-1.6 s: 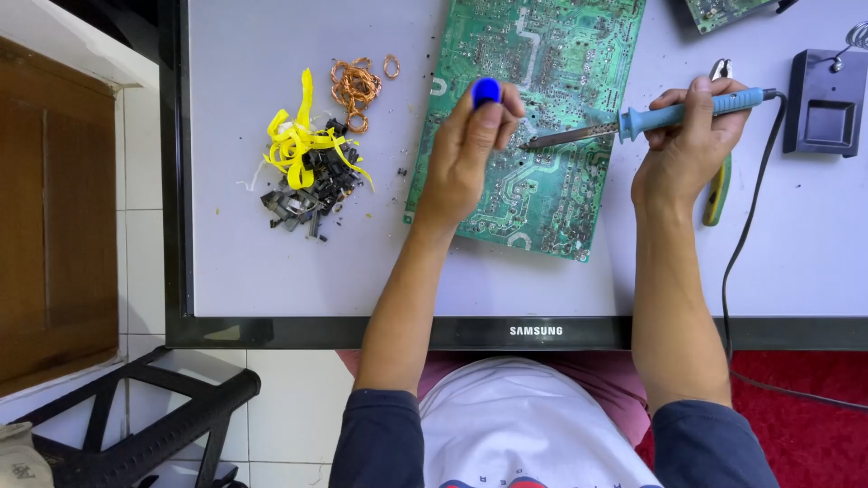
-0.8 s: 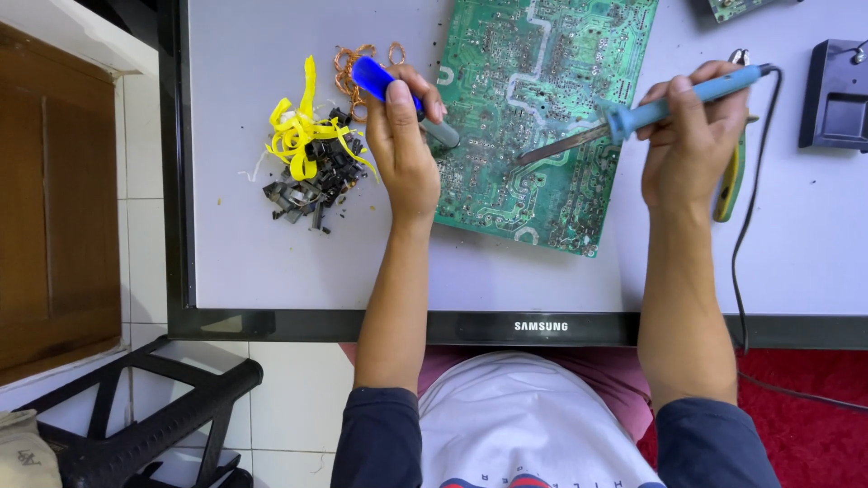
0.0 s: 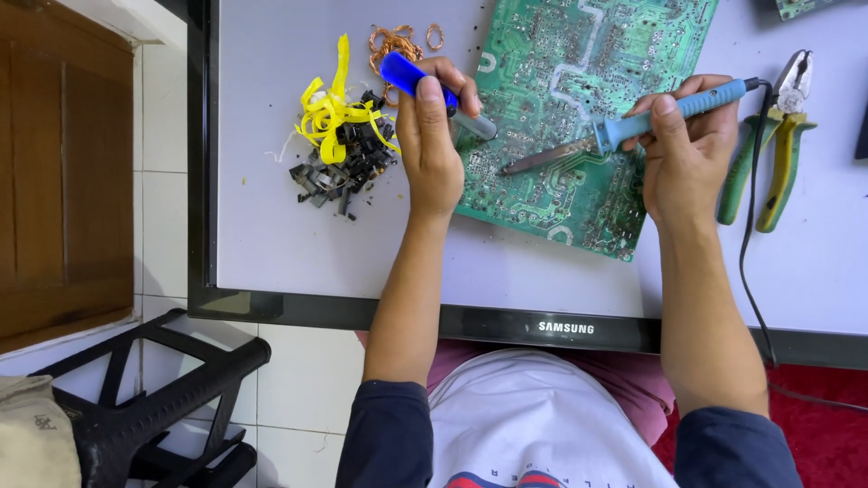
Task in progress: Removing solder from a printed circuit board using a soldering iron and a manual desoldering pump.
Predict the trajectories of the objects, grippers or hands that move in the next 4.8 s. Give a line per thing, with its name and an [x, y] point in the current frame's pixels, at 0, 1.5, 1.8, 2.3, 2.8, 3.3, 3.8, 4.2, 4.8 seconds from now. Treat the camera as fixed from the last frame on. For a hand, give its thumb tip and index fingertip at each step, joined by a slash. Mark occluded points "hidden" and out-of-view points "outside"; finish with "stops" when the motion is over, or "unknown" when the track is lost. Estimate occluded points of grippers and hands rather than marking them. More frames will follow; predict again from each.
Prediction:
light blue soldering iron: [624, 130] [621, 133] [624, 135] [622, 138] [645, 140] [646, 132] [627, 132] stops
blue desoldering pump: [434, 94] [444, 92] [441, 98] [456, 110] [461, 121] [426, 114] [419, 136] [435, 111] [427, 117]
left hand: [429, 86]/[459, 87] [468, 95]/[475, 78] [471, 102]/[470, 76] [491, 121]/[485, 95] [499, 130]/[491, 113] [458, 110]/[449, 94] [394, 125]/[441, 144] [440, 108]/[466, 99] [447, 118]/[444, 96]
right hand: [660, 95]/[683, 95] [657, 95]/[685, 99] [661, 98]/[684, 114] [663, 99]/[684, 117] [687, 101]/[715, 106] [693, 95]/[710, 101] [667, 99]/[690, 100] [661, 104]/[695, 100] [649, 120]/[689, 103]

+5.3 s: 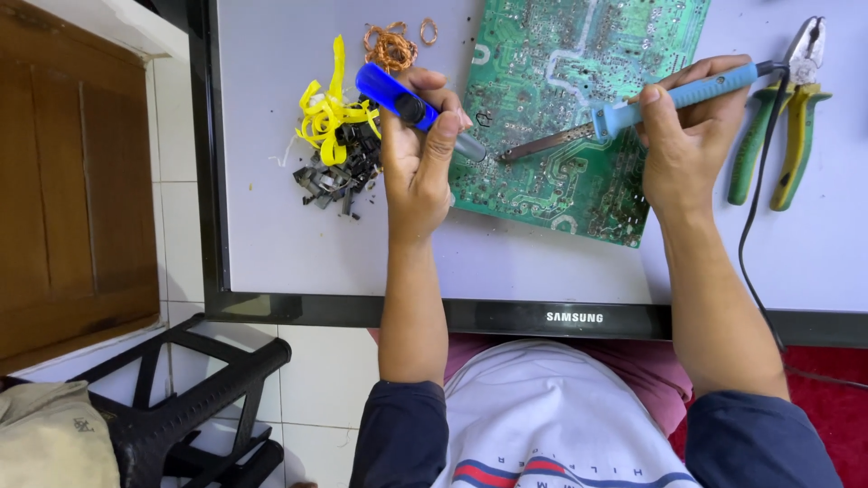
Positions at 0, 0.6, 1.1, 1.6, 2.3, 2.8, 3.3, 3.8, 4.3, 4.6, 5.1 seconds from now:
light blue soldering iron: [625, 117] [646, 120] [649, 108] [617, 116] [610, 122] [613, 120] [608, 121] [600, 129] [608, 128] [603, 125] [601, 135]
blue desoldering pump: [419, 114] [451, 117] [444, 111] [415, 146] [428, 113] [422, 115] [419, 115] [420, 114] [430, 116] [422, 114] [421, 114]
left hand: [448, 116]/[439, 83] [484, 122]/[477, 91] [481, 115]/[471, 95] [376, 142]/[434, 167] [435, 113]/[464, 109] [423, 108]/[453, 109] [418, 109]/[451, 110] [421, 108]/[454, 109] [434, 113]/[466, 113] [424, 110]/[456, 111] [426, 113]/[458, 111]
right hand: [650, 80]/[690, 84] [671, 88]/[706, 73] [685, 74]/[716, 65] [645, 90]/[676, 77] [638, 92]/[670, 81] [639, 98]/[668, 75] [632, 94]/[662, 80] [629, 91]/[666, 91] [639, 88]/[674, 96] [634, 85]/[663, 87] [634, 93]/[669, 100]

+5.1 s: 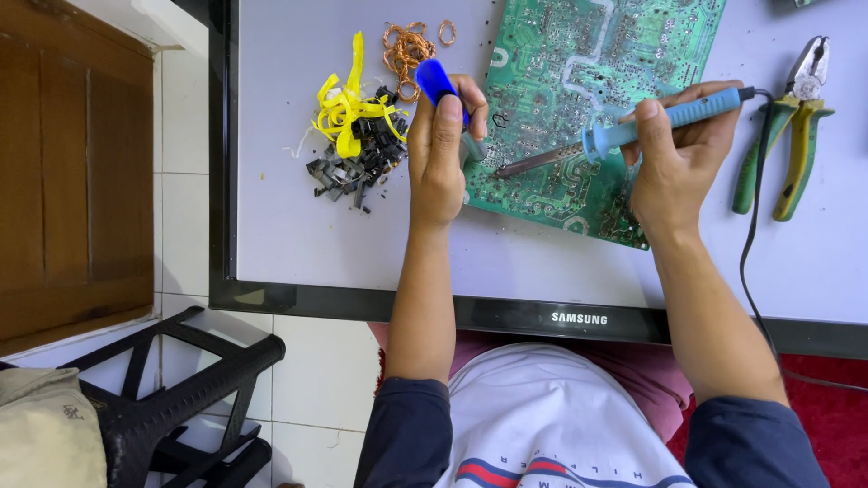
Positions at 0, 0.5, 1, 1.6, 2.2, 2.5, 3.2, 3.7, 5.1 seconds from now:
light blue soldering iron: [616, 137] [610, 153] [619, 143] [653, 136] [663, 125] [655, 131] [637, 142] [638, 161] [633, 136]
blue desoldering pump: [448, 104] [442, 110] [454, 112] [475, 107] [456, 136] [479, 109] [463, 112] [463, 111] [452, 108]
left hand: [453, 103]/[483, 104] [445, 105]/[475, 107] [488, 125]/[484, 104] [505, 121]/[506, 116] [436, 135]/[477, 160] [488, 112]/[511, 101] [467, 109]/[492, 112] [465, 109]/[490, 112] [455, 107]/[478, 110]
right hand: [650, 98]/[683, 106] [643, 117]/[722, 97] [657, 105]/[689, 117] [695, 94]/[718, 104] [709, 84]/[730, 87] [696, 92]/[716, 87] [663, 100]/[699, 89] [653, 128]/[697, 110] [662, 89]/[692, 92]

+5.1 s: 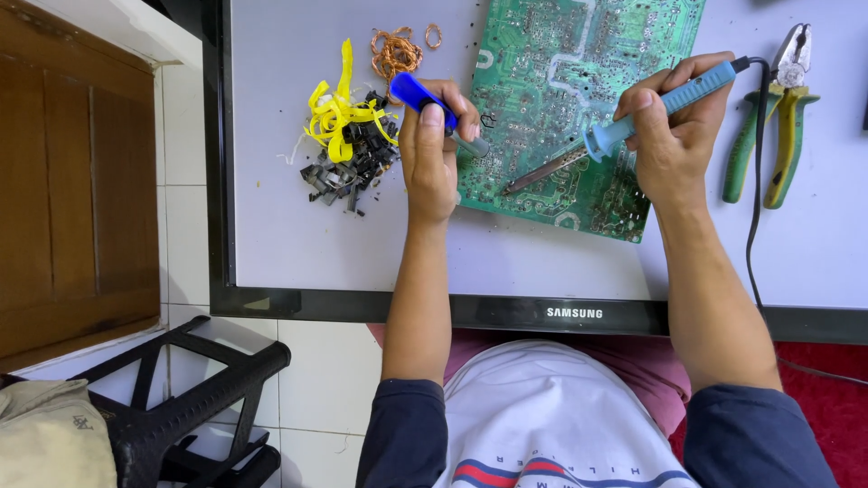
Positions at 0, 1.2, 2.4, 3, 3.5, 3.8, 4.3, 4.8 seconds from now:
light blue soldering iron: [618, 131] [613, 127] [662, 115] [618, 133] [621, 133] [616, 134] [627, 130] [632, 131]
blue desoldering pump: [435, 111] [462, 134] [495, 135] [457, 143] [479, 111] [458, 115] stops
left hand: [439, 111]/[461, 112] [466, 129]/[489, 135] [531, 152]/[525, 147] [428, 161]/[480, 165] [489, 115]/[520, 103] [463, 116]/[491, 114] stops
right hand: [643, 84]/[674, 85] [641, 80]/[665, 77] [701, 67]/[725, 68] [648, 85]/[669, 85] [654, 85]/[680, 85] [646, 88]/[669, 87] [659, 87]/[686, 78] [666, 84]/[690, 79]

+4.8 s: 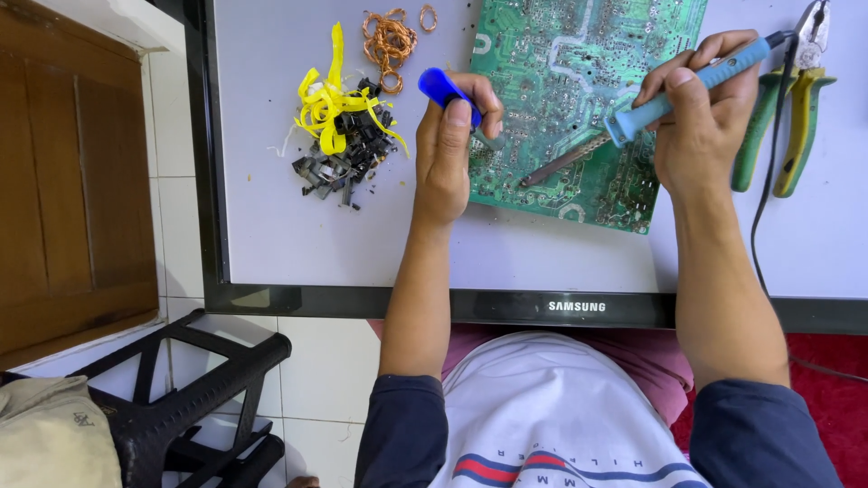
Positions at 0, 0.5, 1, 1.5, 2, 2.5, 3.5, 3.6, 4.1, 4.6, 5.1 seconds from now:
light blue soldering iron: [639, 118] [625, 117] [627, 113] [616, 117] [634, 112] [629, 113] [628, 113] [633, 111] [641, 117] stops
right hand: [675, 67]/[701, 61] [660, 67]/[680, 62] [659, 63]/[683, 59] [645, 72]/[668, 64] [672, 56]/[692, 56] [663, 58]/[684, 59] [658, 64]/[683, 60] [668, 60]/[692, 58] [671, 60]/[694, 56] [655, 66]/[676, 63] [664, 63]/[686, 59]

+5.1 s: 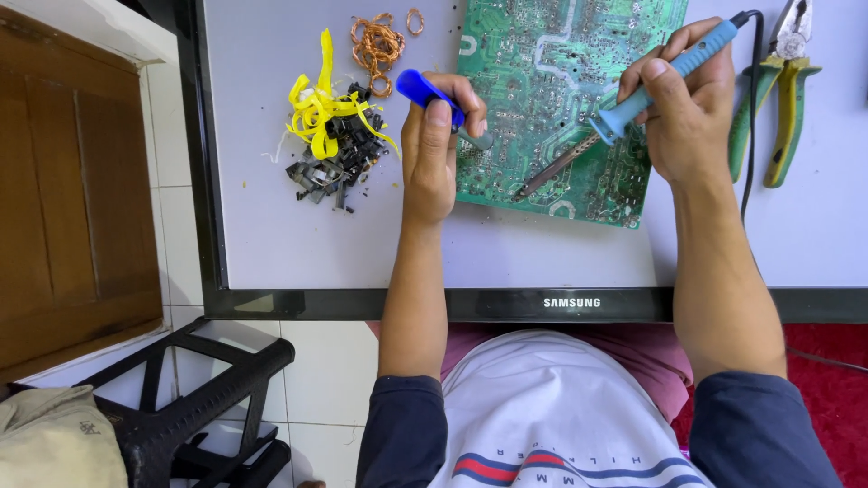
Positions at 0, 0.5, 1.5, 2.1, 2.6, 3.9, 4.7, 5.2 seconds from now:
light blue soldering iron: [623, 114] [625, 117] [674, 112] [629, 115] [627, 118] [634, 128] [656, 101] [657, 103]
blue desoldering pump: [439, 107] [441, 106] [438, 106] [438, 106] [436, 107] [478, 148] [484, 170] [431, 130]
left hand: [443, 107]/[474, 109] [447, 106]/[475, 107] [441, 104]/[469, 109] [439, 104]/[469, 108] [440, 105]/[468, 107] [472, 158]/[505, 137] [512, 185]/[506, 165] [464, 128]/[452, 114]
right hand: [649, 58]/[671, 53] [650, 78]/[670, 57] [765, 27]/[733, 42] [679, 44]/[678, 55] [672, 60]/[679, 60] [678, 97]/[691, 79] [711, 46]/[723, 47] [713, 41]/[721, 41]

